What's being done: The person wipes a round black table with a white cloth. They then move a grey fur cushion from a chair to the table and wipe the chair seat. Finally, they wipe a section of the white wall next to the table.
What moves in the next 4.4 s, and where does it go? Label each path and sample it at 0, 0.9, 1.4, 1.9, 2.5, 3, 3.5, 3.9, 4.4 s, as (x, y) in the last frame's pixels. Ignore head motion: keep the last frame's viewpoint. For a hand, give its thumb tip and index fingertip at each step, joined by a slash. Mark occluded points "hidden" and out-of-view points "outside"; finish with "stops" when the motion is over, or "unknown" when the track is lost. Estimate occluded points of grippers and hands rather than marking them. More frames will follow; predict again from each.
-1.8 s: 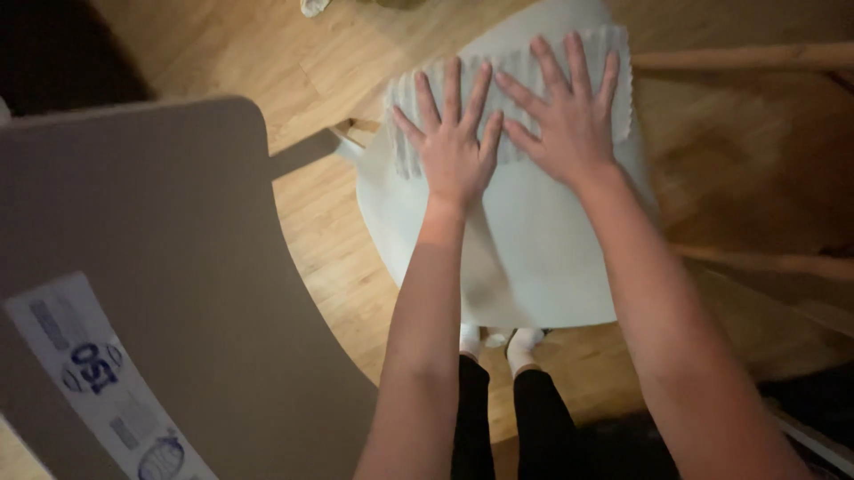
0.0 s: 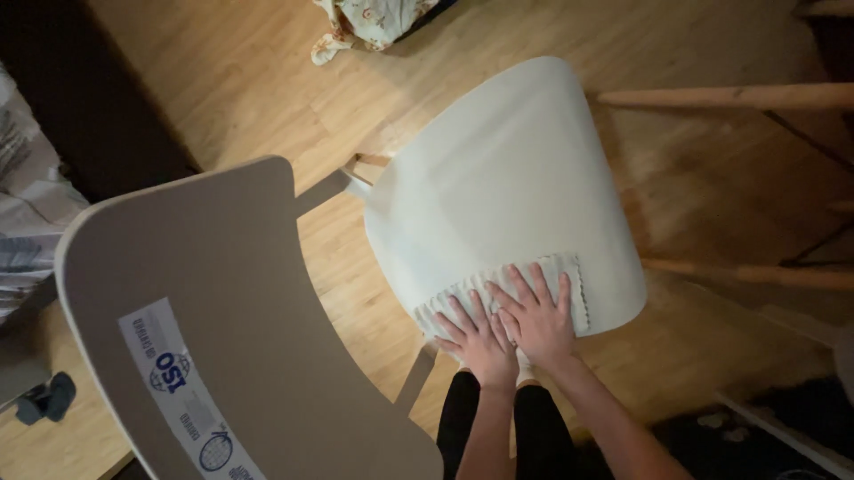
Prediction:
white ribbed cloth: (502, 299) (505, 233) (551, 245) (537, 296) (464, 204) (505, 257) (562, 209) (540, 286) (537, 457)
left hand: (499, 315)/(476, 291) (505, 225)/(490, 197) (549, 248)/(543, 215) (537, 283)/(526, 252) (456, 207)/(428, 185) (505, 247)/(486, 218) (562, 217)/(559, 182) (535, 285)/(526, 252) outside
right hand: (498, 309)/(486, 284) (510, 219)/(506, 192) (557, 246)/(562, 217) (538, 300)/(538, 273) (464, 212)/(451, 185) (515, 252)/(522, 218) (578, 222)/(608, 194) (545, 298)/(560, 266) (573, 460)/(560, 419)

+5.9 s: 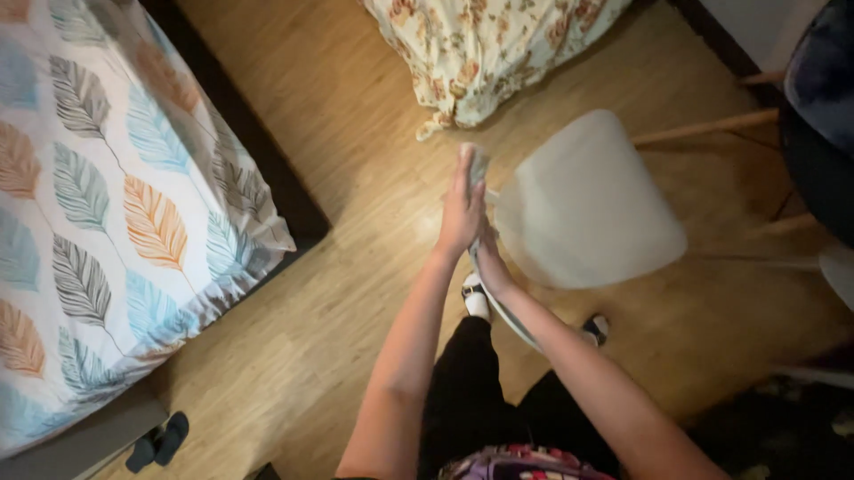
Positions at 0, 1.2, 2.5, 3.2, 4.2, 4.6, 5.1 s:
white ribbed cloth: (476, 180) (485, 254) (578, 349) (540, 288) (597, 324) (484, 199) (598, 327)
left hand: (483, 187)/(470, 151) (494, 321)/(509, 262) (548, 347)/(561, 335) (509, 264)/(519, 264) (559, 308)/(570, 304) (486, 183)/(488, 181) (547, 298)/(554, 294)
right hand: (474, 224)/(476, 210) (508, 325)/(501, 285) (596, 391)/(592, 356) (560, 309)/(559, 308) (605, 335)/(599, 319) (483, 245)/(498, 210) (612, 333)/(599, 317)

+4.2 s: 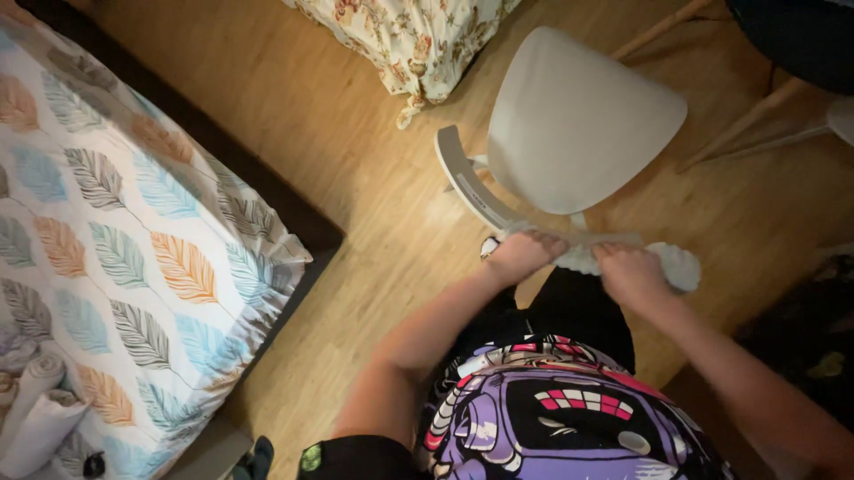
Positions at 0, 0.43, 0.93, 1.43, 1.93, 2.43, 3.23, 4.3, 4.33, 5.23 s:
white ribbed cloth: (594, 256) (452, 170) (595, 258) (476, 206) (535, 249) (571, 262) (546, 237) (584, 265) (589, 266) (620, 253)
left hand: (552, 251)/(561, 244) (449, 154)/(451, 152) (544, 246)/(550, 240) (469, 186)/(469, 187) (490, 221)/(493, 229) (529, 233)/(500, 217) (451, 212)/(467, 204) (532, 249)/(532, 247) (544, 251)/(541, 247) (632, 300)/(649, 223)
right hand: (606, 265)/(598, 252) (464, 213)/(468, 176) (605, 260)/(590, 248) (497, 236)/(498, 232) (550, 264)/(524, 240) (556, 280)/(569, 255) (566, 279)/(570, 259) (555, 255)/(556, 246) (565, 259)/(569, 250) (619, 268)/(614, 255)

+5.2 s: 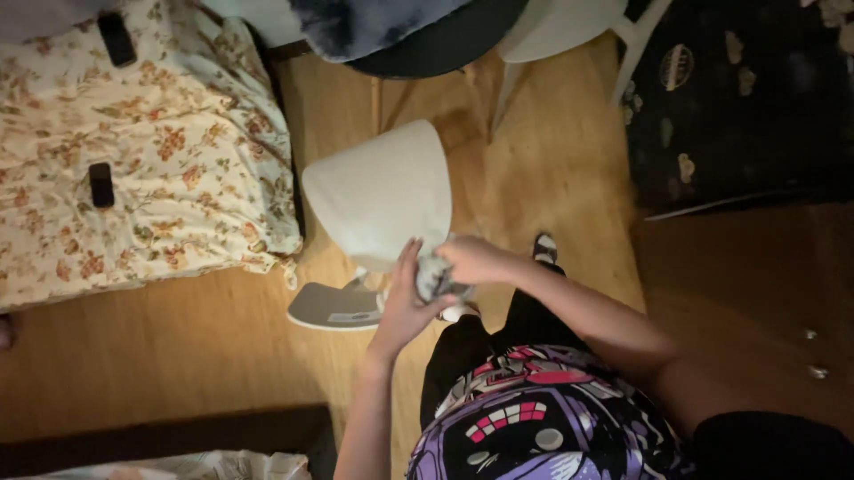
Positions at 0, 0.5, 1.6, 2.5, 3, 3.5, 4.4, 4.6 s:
white ribbed cloth: (438, 273) (594, 158) (577, 18) outside (526, 26) (546, 50) outside outside
left hand: (459, 302)/(424, 246) (560, 192)/(550, 155) (539, 32)/(530, 46) outside (525, 23)/(515, 12) (547, 53)/(541, 45) outside outside
right hand: (455, 278)/(448, 271) (648, 154)/(629, 137) outside outside (531, 29)/(539, 1) (564, 49)/(560, 49) outside outside

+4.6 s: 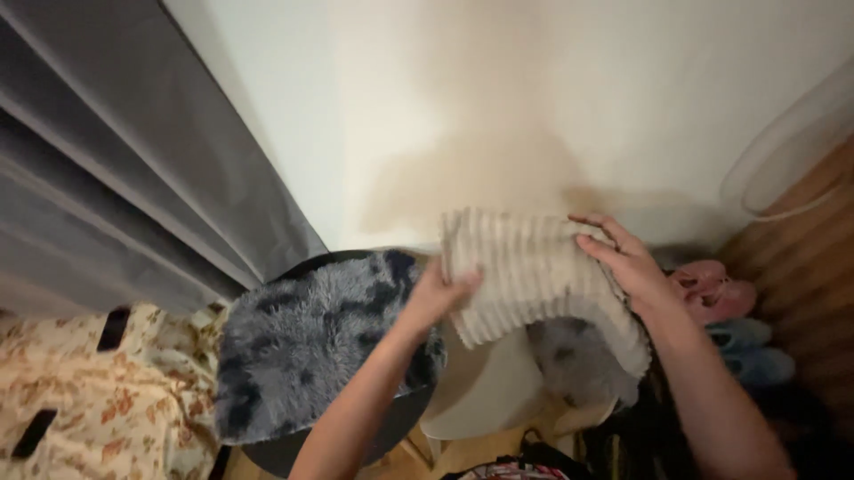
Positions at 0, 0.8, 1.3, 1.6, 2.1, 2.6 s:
white ribbed cloth: (536, 275) (500, 254) (517, 88) (517, 34) (497, 30) (430, 97)
left hand: (483, 268)/(457, 246) (473, 229)/(474, 200) (439, 68)/(416, 64) (494, 46)/(494, 7) (470, 46)/(464, 5) (406, 117)/(378, 96)
right hand: (575, 229)/(578, 214) (563, 244)/(563, 217) (637, 30)/(633, 18) (518, 17)/outside (497, 31)/outside (422, 84)/(407, 59)

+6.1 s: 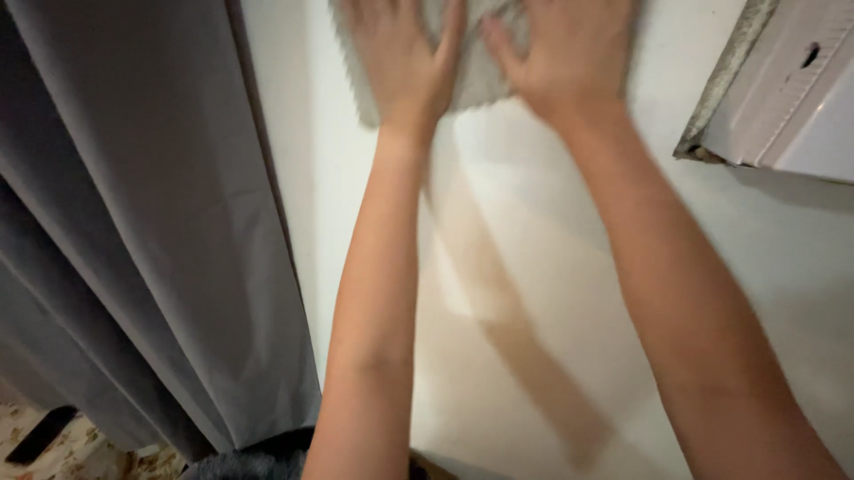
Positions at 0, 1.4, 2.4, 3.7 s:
white ribbed cloth: (478, 56) (495, 341) (536, 339) (648, 263)
left hand: (465, 5)/outside (485, 348)/(466, 324) (519, 352)/(496, 312) (627, 275)/(590, 236)
right hand: (490, 22)/outside (522, 338)/(507, 310) (549, 354)/(551, 316) (643, 277)/(667, 230)

